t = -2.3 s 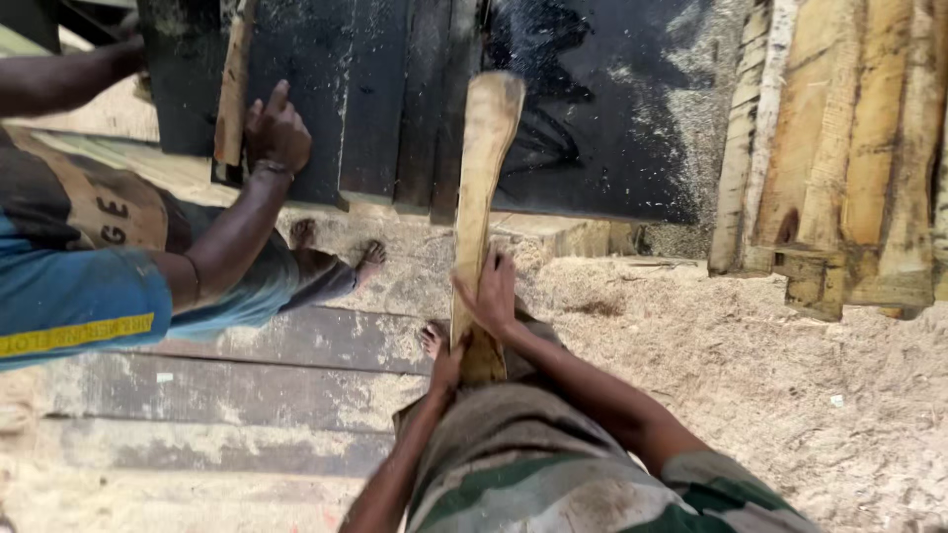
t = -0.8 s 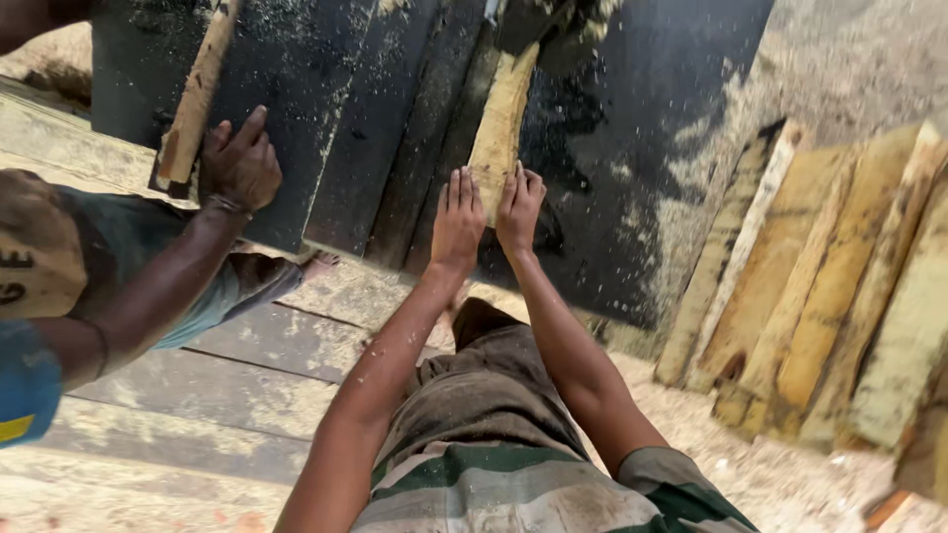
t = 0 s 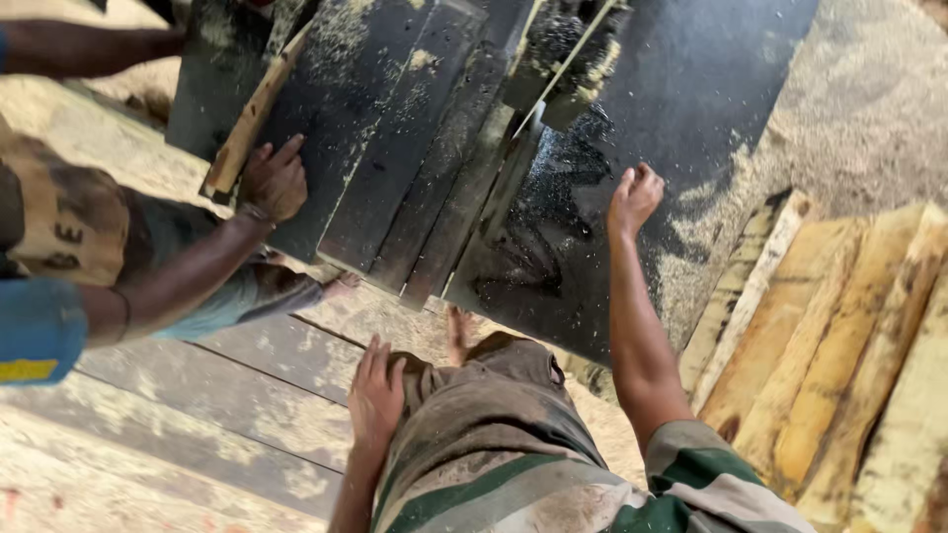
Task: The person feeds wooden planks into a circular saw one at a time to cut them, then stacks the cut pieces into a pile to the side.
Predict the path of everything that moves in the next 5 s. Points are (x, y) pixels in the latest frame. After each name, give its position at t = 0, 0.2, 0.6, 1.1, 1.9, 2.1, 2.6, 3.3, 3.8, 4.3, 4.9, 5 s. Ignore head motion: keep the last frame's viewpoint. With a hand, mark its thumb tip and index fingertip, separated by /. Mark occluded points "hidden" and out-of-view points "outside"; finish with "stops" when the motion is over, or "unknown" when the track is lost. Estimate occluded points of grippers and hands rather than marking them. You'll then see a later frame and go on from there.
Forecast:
pale plank with a flared end: (568, 110) (584, 95) (559, 213) (469, 253) (489, 187) (497, 167) hidden hidden hidden hidden hidden hidden
pale cream plank: (904, 422) (904, 422) (904, 422) (904, 422) (904, 422) (904, 422) (904, 422) (938, 377) (686, 369) (449, 282) (470, 203) (479, 190)
left hand: (399, 361)/(387, 346) (411, 376)/(399, 356) (444, 371)/(437, 351) (405, 361)/(401, 362) (385, 366)/(375, 356) (350, 413)/(335, 407) (406, 355)/(394, 343) (422, 346)/(415, 326) (461, 392)/(458, 355) (409, 343)/(407, 354) (437, 306)/(443, 267) (444, 278)/(453, 240)
right hand: (633, 160)/(642, 157) (609, 188)/(618, 182) (528, 225)/(571, 207) (421, 278)/(466, 260) (481, 253)/(494, 236) (497, 208)/(509, 189) (596, 209)/(598, 186) (840, 367)/outside (637, 331)/(659, 335) (423, 287)/(485, 278) (458, 184)/(521, 182) (463, 164)/(523, 160)

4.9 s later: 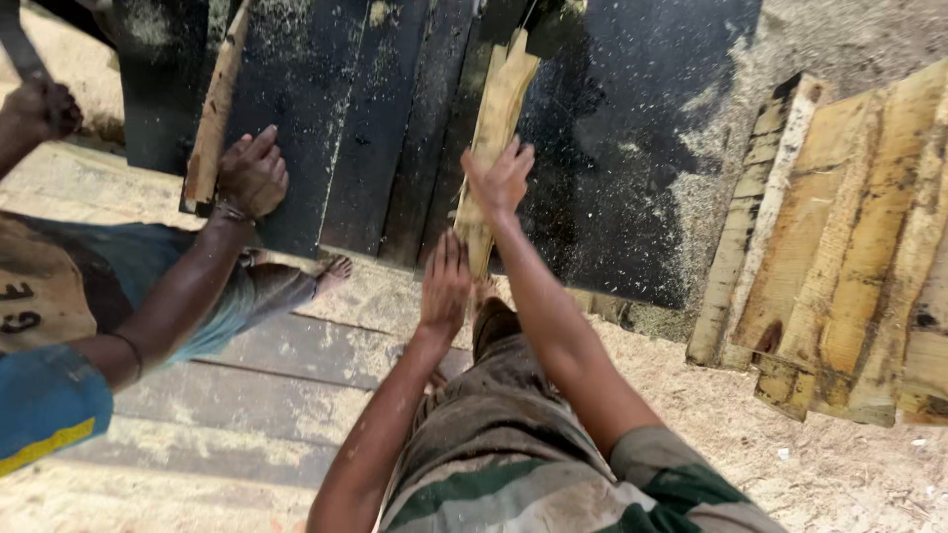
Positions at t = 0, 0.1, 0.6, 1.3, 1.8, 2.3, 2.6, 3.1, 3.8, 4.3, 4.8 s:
pale cream plank: (493, 155) (503, 138) (684, 41) (666, 87) (650, 127) (650, 127) (650, 127) (617, 237) (454, 206) (487, 120) (501, 75)
golden plank with bark edge: (893, 244) (893, 244) (893, 244) (613, 249) (482, 204) (498, 150) (507, 102) (507, 86) (507, 86) (507, 86) (633, 97)
left hand: (463, 278)/(461, 237) (464, 248)/(465, 206) (475, 122)/(457, 94) (540, 346)/(524, 319) (459, 323)/(443, 311) (467, 251)/(459, 203) (469, 153)/(480, 105) (547, 297)/(511, 271) (467, 311)/(423, 293) (457, 224)/(466, 189) (478, 140)/(479, 110)
right hand: (460, 146)/(524, 130) (461, 123)/(522, 106) (809, 233)/(885, 232) (556, 278)/(625, 285) (438, 234)/(513, 211) (462, 123)/(535, 92) (654, 170)/(725, 150) (560, 244)/(616, 220) (444, 196)/(494, 171) (497, 105)/(524, 88) (589, 173)/(654, 142)

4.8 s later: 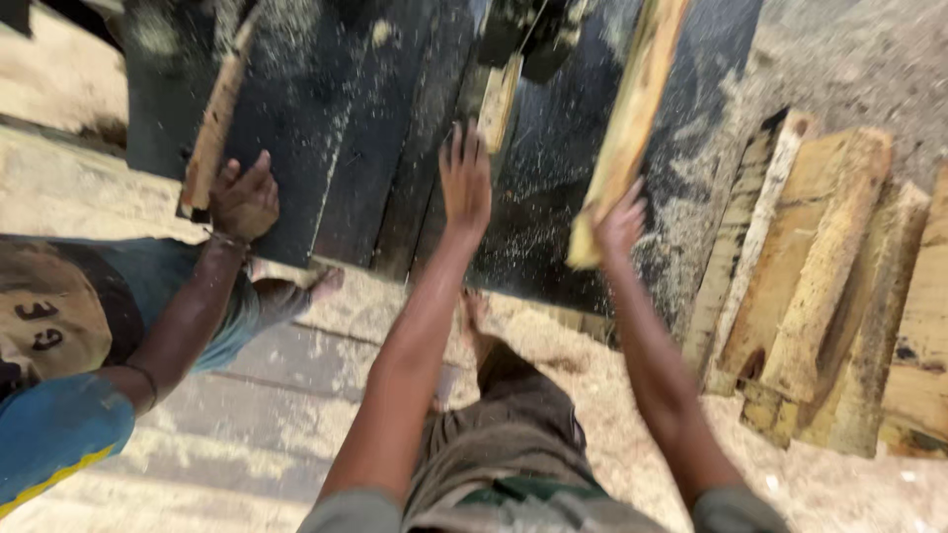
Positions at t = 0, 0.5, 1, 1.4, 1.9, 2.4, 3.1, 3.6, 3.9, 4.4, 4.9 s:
golden plank with bark edge: (630, 126) (475, 283) (478, 197) (488, 159) (507, 98) (624, 121) stops
thick wide plank with bark: (810, 259) (810, 259) (810, 259) (810, 259) (810, 259) (810, 259) (605, 297) (485, 234) (490, 197) (494, 177) (506, 105)
left hand: (477, 160)/(479, 131) (440, 366)/(430, 361) (442, 339)/(433, 300) (446, 263)/(452, 225) (494, 145)/(479, 105) (491, 262)/(487, 232) (518, 362)/(500, 330) (431, 309)/(441, 311) (452, 260)/(424, 283) (454, 293)/(440, 251) (474, 156)/(478, 117)
right hand: (585, 196)/(649, 170) (437, 307)/(490, 280) (445, 204)/(505, 187) (478, 166)/(503, 143) (517, 99)/(514, 93) (750, 313)/(854, 325) (536, 343)/(611, 343) (465, 284)/(508, 255) (484, 226)/(527, 204) (490, 251)/(511, 232) (530, 109)/(543, 103)

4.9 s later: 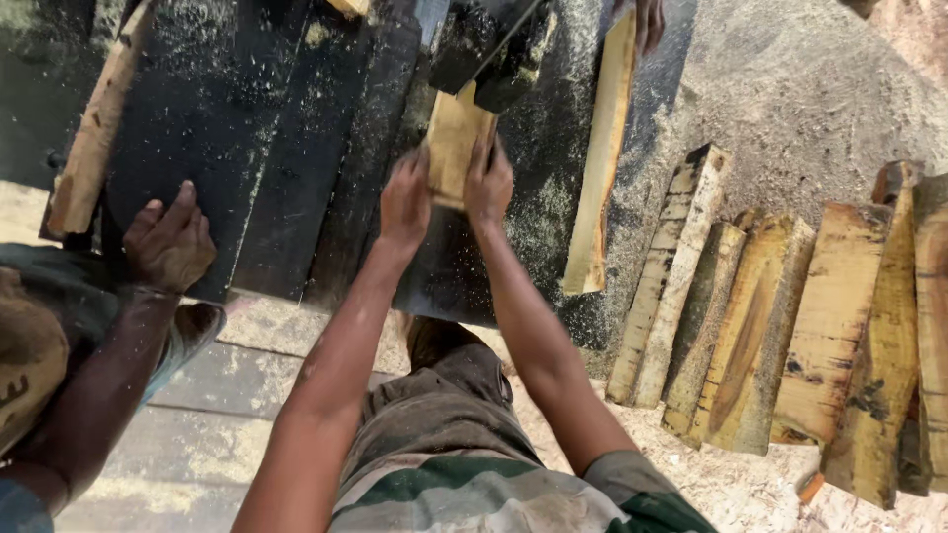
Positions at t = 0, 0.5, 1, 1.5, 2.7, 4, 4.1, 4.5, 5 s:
golden plank with bark edge: (603, 148) (605, 185) (428, 362) (404, 267) (430, 174) (457, 96) hidden hidden hidden
thick wide plank with bark: (459, 133) (470, 147) (470, 147) (470, 147) (470, 147) (433, 321) (420, 294) (434, 217) (438, 195)
left hand: (420, 176)/(425, 135) (449, 242)/(431, 215) (377, 419)/(365, 415) (372, 375)/(373, 382) (388, 286)/(395, 248) (389, 442)/(365, 396) (385, 423)/(354, 374) (396, 336)/(390, 295) (386, 288)/(390, 251)
right hand: (480, 132)/(491, 124) (566, 221)/(599, 202) (412, 338)/(436, 324) (380, 263)/(427, 249) (422, 225)/(431, 198) (377, 337)/(463, 307) (368, 312)/(448, 277) (387, 201)/(480, 179) (440, 249)/(456, 228)

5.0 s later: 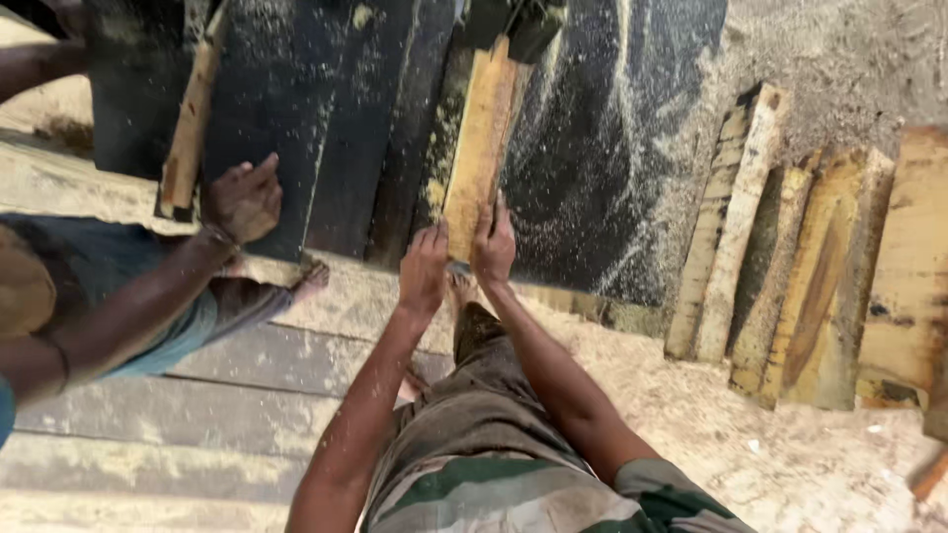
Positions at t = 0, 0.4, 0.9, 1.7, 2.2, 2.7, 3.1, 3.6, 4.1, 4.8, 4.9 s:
thick wide plank with bark: (481, 152) (490, 105) (647, 116) (647, 116) (647, 116) (647, 116) (647, 116) (647, 116) (569, 200) (468, 178) (470, 164)
whitish plank with black marks: (726, 225) (726, 225) (726, 225) (544, 276) (470, 223) (474, 205) (474, 149) (468, 59) (501, 102) stops
left hand: (438, 252)/(440, 214) (467, 152)/(463, 108) (467, 178)/(459, 158) (481, 366)/(460, 357) (432, 325)/(427, 329) (461, 311)/(405, 274) (449, 270)/(445, 230) (469, 117)/(472, 76) (506, 360)/(498, 305) (427, 303)/(430, 262) (438, 274)/(435, 239)
right hand: (486, 205)/(501, 188) (510, 97)/(520, 82) (683, 177)/(746, 172) (477, 321)/(552, 303) (418, 265)/(491, 228) (441, 209)/(502, 170) (480, 209)/(492, 188) (567, 76)/(613, 42) (538, 232)/(591, 201) (439, 188)/(502, 152) (438, 155)/(505, 115)

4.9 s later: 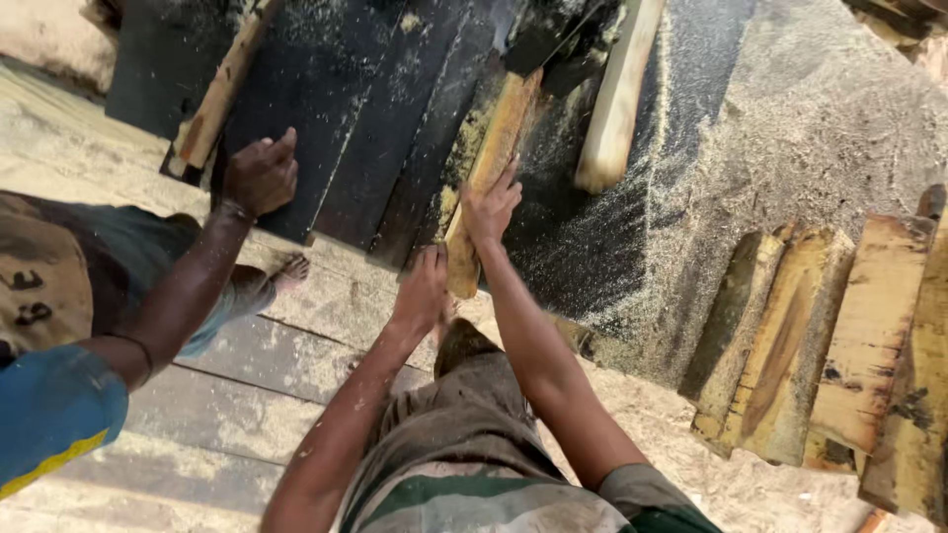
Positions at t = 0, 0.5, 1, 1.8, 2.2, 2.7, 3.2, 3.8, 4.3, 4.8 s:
thick wide plank with bark: (490, 178) (490, 175) (518, 113) (522, 116) (522, 116) (522, 116) (522, 116) (522, 116) (710, 209) (515, 302)
whitish plank with black marks: (619, 92) (619, 92) (619, 92) (509, 302) (471, 270) (501, 208) (498, 188) (530, 108) hidden hidden
left hand: (435, 280)/(439, 244) (438, 270)/(447, 235) (485, 161)/(491, 123) (429, 380)/(417, 383) (408, 361)/(394, 371) (450, 287)/(402, 282) (425, 318)/(425, 293) (471, 165)/(489, 144) (485, 266)/(495, 249) (443, 389)/(432, 382)
right hand: (456, 166)/(527, 140) (489, 233)/(479, 224) (536, 112)/(516, 117) (439, 311)/(492, 297) (415, 278)/(461, 261) (449, 178)/(510, 170) (461, 275)/(472, 253) (520, 112)/(503, 112) (634, 255)/(702, 255) (464, 329)/(483, 323)

